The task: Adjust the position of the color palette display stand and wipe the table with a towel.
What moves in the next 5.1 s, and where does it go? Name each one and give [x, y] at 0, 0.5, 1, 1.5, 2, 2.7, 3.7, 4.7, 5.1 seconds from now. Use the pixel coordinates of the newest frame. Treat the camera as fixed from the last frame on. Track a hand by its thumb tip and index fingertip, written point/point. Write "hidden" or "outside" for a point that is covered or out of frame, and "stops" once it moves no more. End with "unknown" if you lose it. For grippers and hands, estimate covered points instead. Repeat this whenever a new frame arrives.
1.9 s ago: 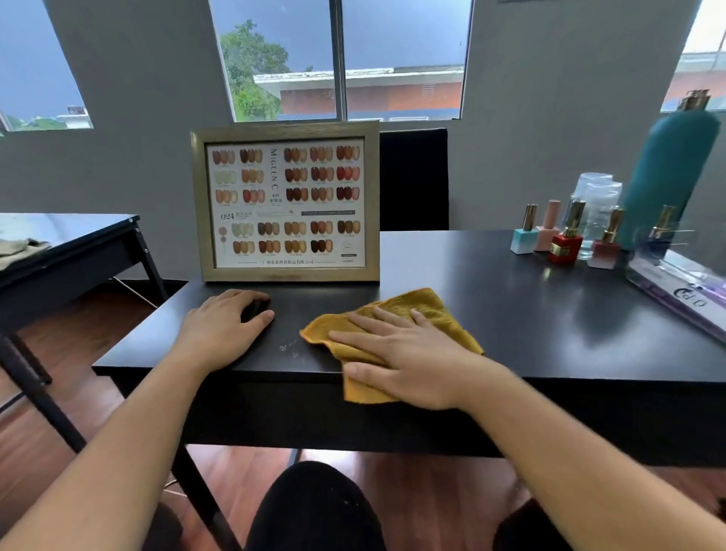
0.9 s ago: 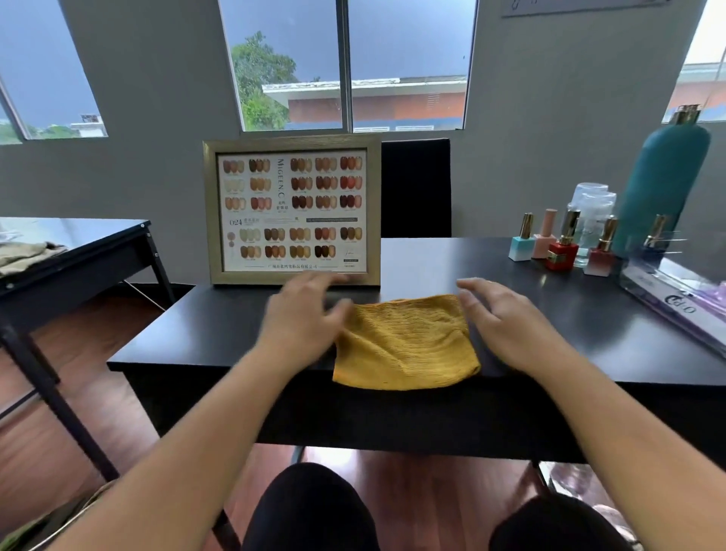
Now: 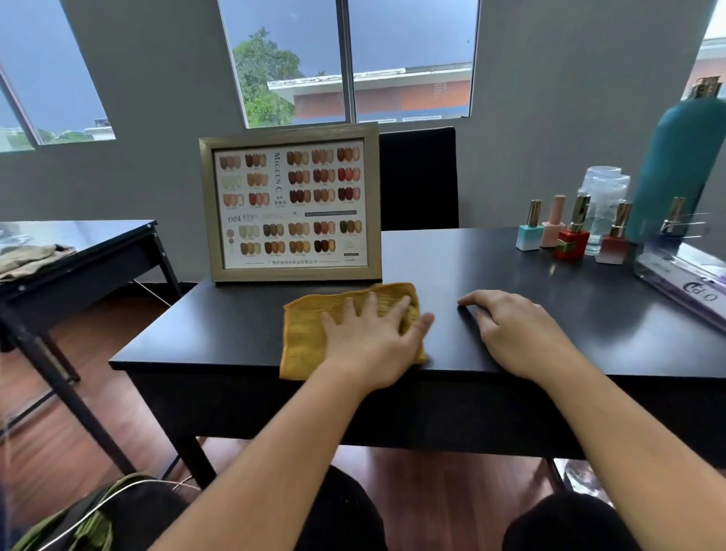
yellow towel: [349, 329] [271, 324] [340, 330] [321, 323] [227, 333] [196, 331] [247, 328] [260, 317] [353, 324]
left hand: [432, 318]/[411, 295] [316, 310]/[309, 289] [372, 334]/[388, 308] [378, 321]/[375, 291] [278, 307]/[263, 294] [251, 306]/[237, 293] [254, 340]/[281, 322] [302, 308]/[312, 289] [341, 294]/[343, 258]
right hand: [474, 303]/[457, 297] [472, 302]/[455, 299] [471, 305]/[454, 301] [467, 306]/[453, 301] [465, 306]/[453, 299] [407, 316]/[389, 306] [408, 313]/[387, 306] [410, 313]/[389, 306] [427, 303]/[407, 298]

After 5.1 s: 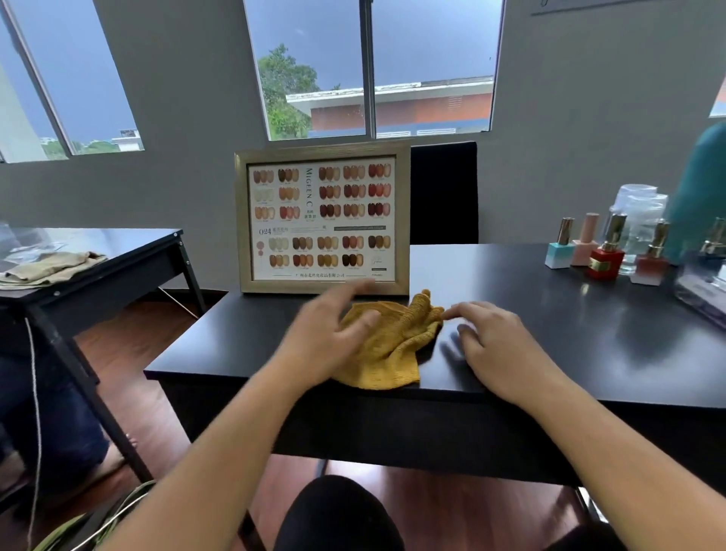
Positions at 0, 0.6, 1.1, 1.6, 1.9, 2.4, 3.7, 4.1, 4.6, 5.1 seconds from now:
yellow towel: [386, 341] [427, 333] [496, 351] [484, 348] [580, 323] [547, 336] [482, 340] [623, 325] [509, 360] [414, 338]
left hand: [376, 311]/[377, 274] [312, 319]/[316, 306] [396, 313]/[392, 296] [404, 325]/[398, 307] [396, 322]/[400, 305] [391, 321]/[398, 304] [383, 321]/[397, 304] [384, 321]/[397, 303] [380, 331]/[392, 310] [352, 313]/[377, 308]
right hand: [462, 322]/[440, 316] [402, 338]/[399, 310] [483, 367]/[453, 336] [483, 367]/[440, 350] [539, 326]/[545, 303] [540, 352]/[507, 326] [479, 355]/[441, 333] [576, 324]/[587, 302] [505, 379]/[468, 352] [385, 355]/[367, 323]

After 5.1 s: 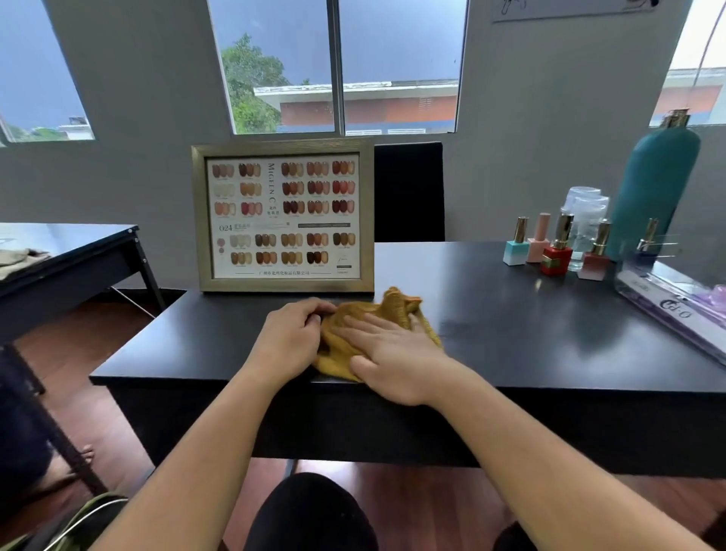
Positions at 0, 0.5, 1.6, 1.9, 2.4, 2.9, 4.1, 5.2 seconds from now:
yellow towel: [377, 334] [376, 346] [276, 319] [274, 317] [293, 311] [336, 339] [343, 342] [337, 343]
left hand: [315, 311]/[340, 305] [365, 345]/[345, 315] [248, 265]/[254, 269] [247, 233]/[257, 237] [239, 245]/[239, 260] [272, 301]/[268, 302] [264, 386]/[268, 365] [258, 311]/[247, 305]
right hand: [348, 352]/[330, 320] [403, 306]/[390, 284] [333, 252]/[325, 274] [328, 303]/[323, 269] [386, 268]/[376, 285] [409, 315]/[413, 316] [464, 351]/[459, 345] [432, 299]/[435, 300]

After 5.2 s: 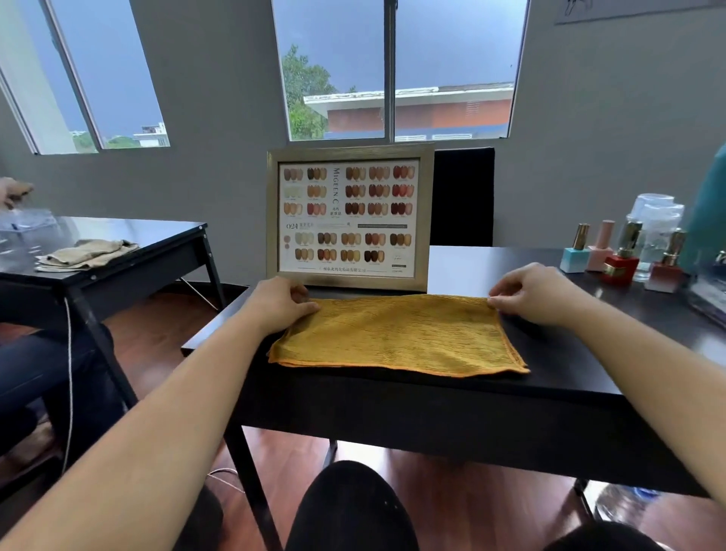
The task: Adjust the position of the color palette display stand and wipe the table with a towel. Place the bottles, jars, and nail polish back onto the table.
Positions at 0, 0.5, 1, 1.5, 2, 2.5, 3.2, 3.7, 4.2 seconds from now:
yellow towel: [397, 334] [398, 332] [350, 329] [330, 327] [287, 318] [272, 322] [287, 318] [287, 318] hidden
left hand: [320, 303]/[309, 297] [312, 292]/[304, 287] [318, 257]/[339, 290] [303, 309]/[301, 302] [273, 300]/[261, 293] [272, 301]/[272, 288] [318, 274]/[319, 257] [525, 239]/[523, 223] [662, 191]/[653, 171]
right hand: [487, 301]/[489, 302] [472, 307]/[492, 312] [361, 265]/[358, 274] [392, 297]/[404, 303] [334, 296]/[337, 294] [304, 320]/[308, 294] [399, 259]/[389, 254] [632, 224]/[612, 224] outside

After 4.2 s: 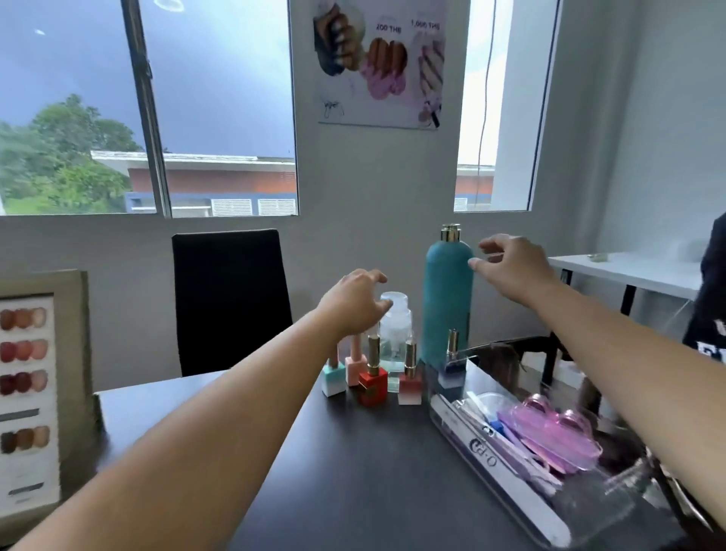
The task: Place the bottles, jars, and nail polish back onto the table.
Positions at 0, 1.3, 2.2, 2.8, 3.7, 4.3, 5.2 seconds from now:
large teal bottle: [447, 298] [438, 287] [435, 278] stops
clear pump bottle: [396, 350] [396, 350] [396, 350] [368, 329] [372, 324] [371, 315] [371, 315]
clear pump bottle: [394, 307] [411, 306] [417, 309] stops
red nail polish bottle: [373, 382] [373, 382] [373, 382] [373, 382] [373, 382] [373, 382] [405, 357]
dusty rose nail polish bottle: [410, 384] [410, 384] [410, 384] [410, 384] [410, 384] [410, 384] [433, 353]
dark blue nail polish bottle: [451, 368] [451, 368] [451, 368] [456, 351] [453, 342] stops
left hand: [391, 298]/[383, 275] [416, 293]/[405, 288] [414, 323]/[413, 307] [380, 308]/[373, 292] [384, 302]/[370, 289] [385, 326]/[380, 315] [406, 319]/[407, 317]
right hand: [468, 261]/[478, 247] [425, 273]/[444, 245] [454, 322]/[452, 316] [456, 322]/[453, 316] [456, 315]/[451, 311] [413, 329]/[412, 321] [429, 324]/[427, 321]

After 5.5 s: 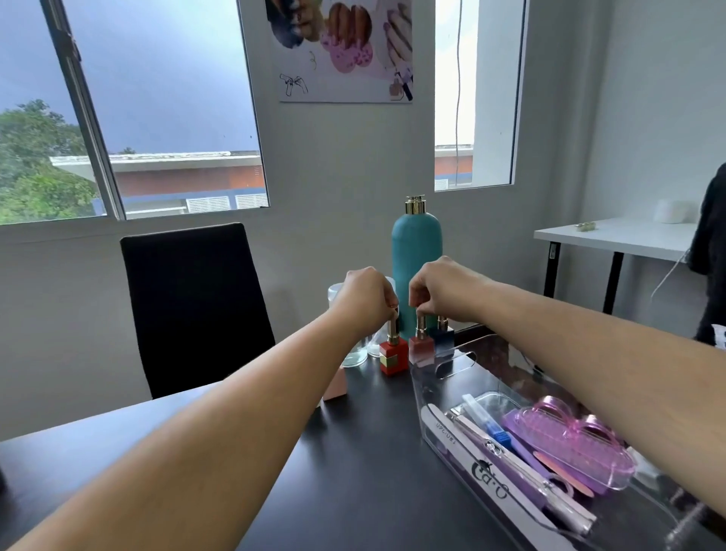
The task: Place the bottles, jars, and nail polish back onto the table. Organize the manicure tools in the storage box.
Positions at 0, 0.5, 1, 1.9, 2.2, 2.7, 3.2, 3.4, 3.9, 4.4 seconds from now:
turquoise nail polish bottle: hidden hidden hidden [298, 394] [302, 389] [354, 363] stops
light pink nail polish bottle: [336, 384] [336, 384] [336, 384] [319, 382] [329, 376] [373, 355] [380, 353] stops
clear manicure tool box: [544, 451] [544, 451] [544, 451] [544, 451] [544, 451] [544, 451] [544, 451] [544, 451] [544, 451] [526, 433]
left hand: [394, 308]/[393, 304] [400, 304]/[403, 299] [405, 300]/[404, 285] [301, 353]/[298, 351] [309, 349]/[304, 349] [354, 329]/[355, 329] [362, 328]/[359, 325] [362, 327]/[359, 324] [363, 321]/[356, 315] [455, 417]/[419, 359]
right hand: [414, 311]/[410, 307] [420, 306]/[415, 304] [420, 304]/[418, 298] [325, 346]/[314, 332] [341, 334]/[334, 331] [373, 320]/[366, 315] [377, 318]/[370, 314] [376, 318]/[370, 313] [385, 304]/[380, 294] [527, 382]/[531, 368]

